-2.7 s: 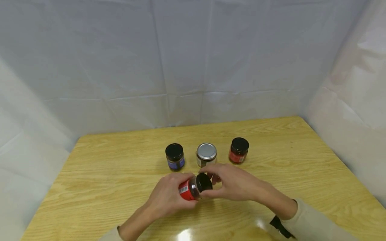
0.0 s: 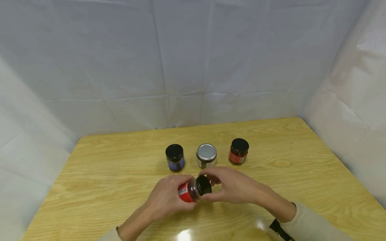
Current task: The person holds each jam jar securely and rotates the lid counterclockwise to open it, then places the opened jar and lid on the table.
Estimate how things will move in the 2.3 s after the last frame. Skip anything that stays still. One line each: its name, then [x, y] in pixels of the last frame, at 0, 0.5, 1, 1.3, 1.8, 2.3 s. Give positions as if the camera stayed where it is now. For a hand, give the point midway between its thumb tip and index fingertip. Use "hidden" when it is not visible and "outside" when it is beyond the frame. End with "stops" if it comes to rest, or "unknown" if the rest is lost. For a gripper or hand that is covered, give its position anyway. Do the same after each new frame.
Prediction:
glass jam jar with red label: [192, 190] [191, 189] [191, 190] [189, 190] [179, 181] [168, 176]
black jar lid with white lining: [204, 186] [203, 185] [203, 185] [203, 184] [202, 179] [195, 179]
left hand: [191, 192] [190, 192] [190, 193] [188, 192] [179, 180] [168, 175]
right hand: [195, 184] [195, 179] [194, 185] [194, 184] [192, 176] [187, 177]

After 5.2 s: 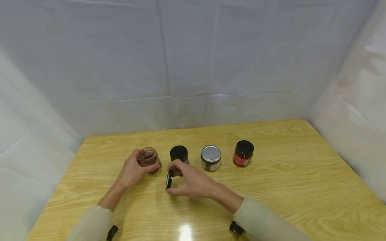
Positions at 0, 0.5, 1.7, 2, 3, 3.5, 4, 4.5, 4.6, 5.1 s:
black jar lid with white lining: [169, 180] [169, 179] [164, 180] [159, 183] [153, 187] [152, 188] stops
left hand: [149, 157] [149, 155] [138, 175] [140, 179] unknown
right hand: [163, 177] [163, 177] [159, 178] [154, 181] [148, 184] [149, 186] [150, 187] [150, 187] [149, 186] [145, 185]

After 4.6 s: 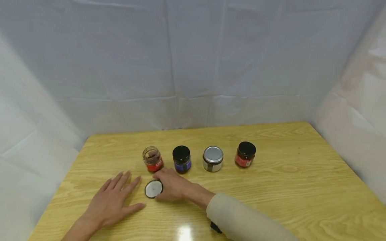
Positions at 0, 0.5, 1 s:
left hand: [139, 188] [137, 185] [141, 178]
right hand: [151, 185] [148, 184] [162, 174]

